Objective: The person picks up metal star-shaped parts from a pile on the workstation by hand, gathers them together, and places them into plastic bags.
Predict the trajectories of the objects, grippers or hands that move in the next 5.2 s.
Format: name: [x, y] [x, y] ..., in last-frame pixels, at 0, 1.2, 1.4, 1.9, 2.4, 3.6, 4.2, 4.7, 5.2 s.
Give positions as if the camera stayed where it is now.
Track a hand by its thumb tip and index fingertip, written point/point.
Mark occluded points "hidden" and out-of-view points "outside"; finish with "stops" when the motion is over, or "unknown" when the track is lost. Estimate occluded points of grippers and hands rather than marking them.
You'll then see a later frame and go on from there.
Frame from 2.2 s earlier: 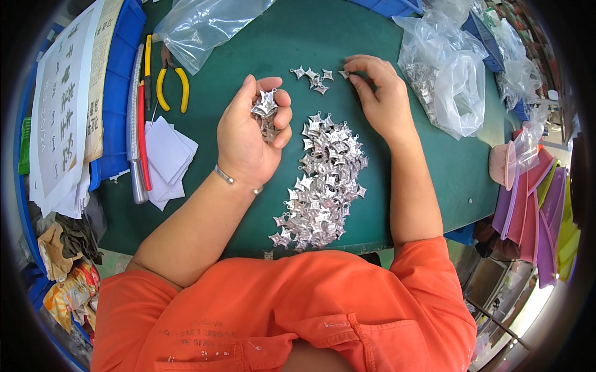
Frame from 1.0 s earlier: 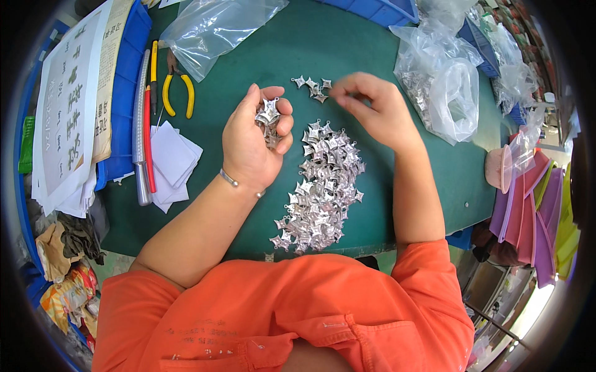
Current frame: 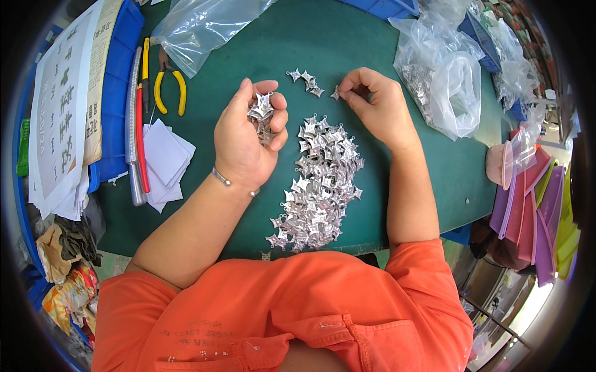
metal star part: [295, 75] [295, 75] [295, 75] [295, 75] [295, 75] [295, 75] [295, 75] [295, 75] [311, 74]
metal star part: [306, 77] [306, 77] [306, 77] [306, 77] [306, 77] [306, 77] [318, 85] [322, 89] hidden
metal star part: [311, 85] [335, 83] [339, 83] [339, 83] hidden [339, 83] hidden hidden hidden
right hand: [349, 94]/[346, 87] [322, 87]/[327, 80] [353, 88]/[349, 83] [361, 86]/[364, 78] [326, 98]/[330, 89] [354, 88]/[352, 79] [334, 84]/[326, 78] [336, 94]/[338, 88] [315, 71]/[314, 64]

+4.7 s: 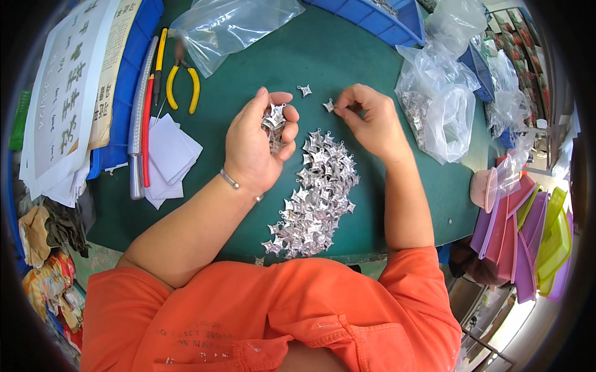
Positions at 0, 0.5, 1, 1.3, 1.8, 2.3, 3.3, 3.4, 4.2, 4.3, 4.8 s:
pile of metal stars: [317, 195] [317, 195] [317, 195] [317, 195] [317, 195] [317, 195] [317, 195] [317, 195] [322, 206] [318, 212] [362, 183]
metal star part: [304, 90] [319, 90] [331, 93] [331, 93] [320, 113] [322, 113] hidden hidden hidden hidden hidden
left hand: [260, 91]/[285, 98] [261, 91]/[286, 98] [261, 91]/[287, 96] [261, 91]/[285, 98] [314, 109]/[315, 119] [317, 114]/[317, 118] [298, 115]/[329, 90] [311, 126]/[334, 90] [316, 113]/[318, 90] [331, 135]/[335, 111] [319, 111]/[329, 106]
right hand: [340, 112]/[343, 107] [324, 88]/[324, 81] [350, 94]/[346, 79] [338, 100]/[342, 84] [327, 121]/[341, 99] [328, 122]/[343, 104] [333, 108]/[302, 94] [329, 108]/[298, 96] [322, 241]/[363, 163] [298, 256]/[340, 188] [316, 160]/[339, 119]

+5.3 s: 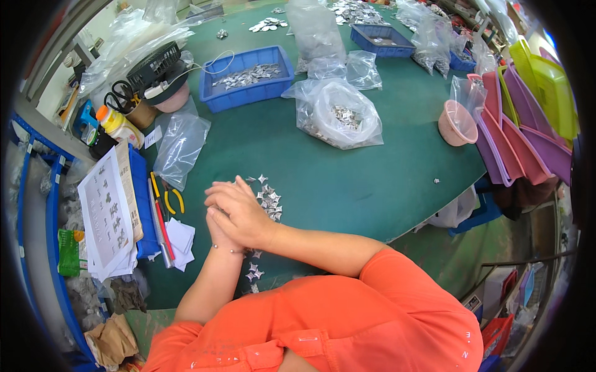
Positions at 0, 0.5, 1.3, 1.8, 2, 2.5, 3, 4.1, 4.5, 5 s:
large clear plastic bag of metal stars: [340, 113] [331, 124] [343, 122] stops
pile of metal stars: [266, 205] [266, 205] [266, 205] [256, 227] [246, 221] [251, 217] [255, 214] [249, 223] [260, 219] [274, 215]
left hand: [215, 194]/[224, 185] [224, 163]/[230, 155] [309, 98]/[313, 99] [270, 273]/[248, 214] [257, 237]/[239, 201] [242, 182]/[246, 170] [209, 180]/[222, 164] [245, 241]/[235, 224] [224, 227]/[221, 223] [256, 233]/[247, 210]
right hand: [218, 215]/[213, 205] [350, 120]/[354, 119] [377, 136]/[383, 118] [282, 264]/[263, 204] [258, 237]/[243, 201] [250, 182]/[246, 177] [279, 147]/[272, 150] [258, 234]/[238, 201] [245, 229]/[250, 224] [333, 76]/[336, 84]

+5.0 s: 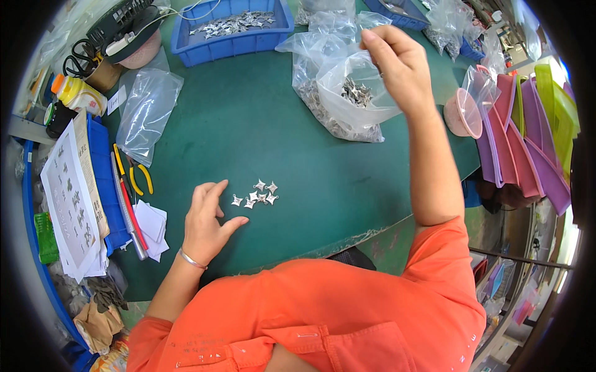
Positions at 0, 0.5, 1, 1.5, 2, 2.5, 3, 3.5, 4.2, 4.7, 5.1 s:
large clear plastic bag of metal stars: [349, 98] [349, 98] [349, 98] [349, 98] [349, 98] [349, 98] [349, 98] [349, 98] [350, 113] [341, 168] [287, 200]
pile of metal stars: [258, 194] [254, 195] [268, 201] [282, 207] hidden hidden hidden hidden hidden hidden hidden
left hand: [237, 215]/[226, 189] [234, 199]/[229, 189] [214, 194]/[212, 191] [280, 217]/[279, 185] [274, 210]/[272, 202] [271, 207]/[268, 204] [270, 208]/[267, 204] [260, 182]/[247, 167] [337, 109]/[323, 105] [246, 109]/[216, 158] [299, 205]/[282, 230]
right hand: [361, 37]/[361, 48] [260, 222]/[244, 194] [257, 216]/[267, 212] [302, 168]/[296, 149] [286, 201]/[286, 195] [337, 125]/[335, 116] [371, 83]/[360, 72] [297, 131]/[287, 140] [381, 121]/[377, 116] [462, 91]/[442, 102] [253, 235]/[252, 199]

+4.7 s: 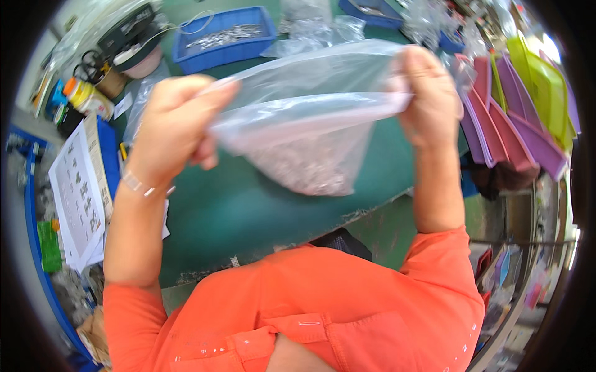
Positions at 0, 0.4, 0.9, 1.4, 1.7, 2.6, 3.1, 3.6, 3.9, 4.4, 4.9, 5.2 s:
large clear plastic bag of metal stars: [312, 130] [285, 184] [256, 176] [256, 174] [256, 173] [252, 175] [254, 174] [244, 182] [250, 167] stops
small empty clear plastic bag: [286, 50] [286, 50] [286, 50] [286, 50] [286, 50] [286, 50] [286, 50] [286, 50] [291, 51] [214, 89] [232, 86] [215, 83]
left hand: [231, 83]/[209, 123] [273, 150]/[263, 180] [134, 248]/[133, 246] [176, 215]/[173, 199] [169, 220]/[168, 210] [198, 270]/[191, 252] [200, 271]/[193, 253] [203, 277]/[194, 254] [203, 275]/[194, 253] [188, 93]/[206, 96] [185, 72]/[199, 75] [198, 84]/[176, 78]
right hand: [406, 52]/[391, 65] [245, 207]/[242, 174] [238, 151]/[245, 151] [239, 152]/[248, 149] [240, 157]/[248, 152] [236, 161]/[239, 150] [240, 158]/[244, 154] [243, 191]/[232, 172] [298, 69]/[307, 52] [224, 110]/[232, 95] [266, 58]/[267, 53] [223, 78]/[232, 72]

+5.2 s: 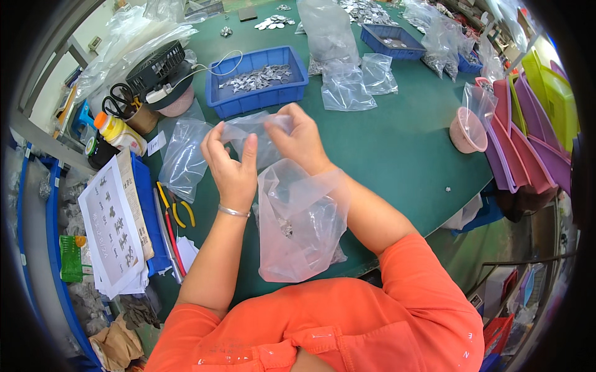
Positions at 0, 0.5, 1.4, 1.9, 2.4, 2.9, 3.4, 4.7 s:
small empty clear plastic bag: [256, 135] [332, 117] [258, 134] [254, 139] [262, 154] [262, 154] [272, 128] [249, 163]
left hand: [241, 137]/[217, 126] [179, 130]/[183, 133] [238, 127]/[241, 137] [236, 135]/[234, 142] [251, 158]/[245, 159] [245, 166]/[243, 170] [259, 153]/[255, 164] [211, 146]/[217, 153]
right hand: [264, 130]/[272, 122] [349, 98]/[345, 110] [290, 119]/[287, 122] [282, 127]/[284, 124] [293, 154]/[287, 148] [304, 142]/[300, 137] [300, 100]/[303, 108] [284, 128]/[281, 136]

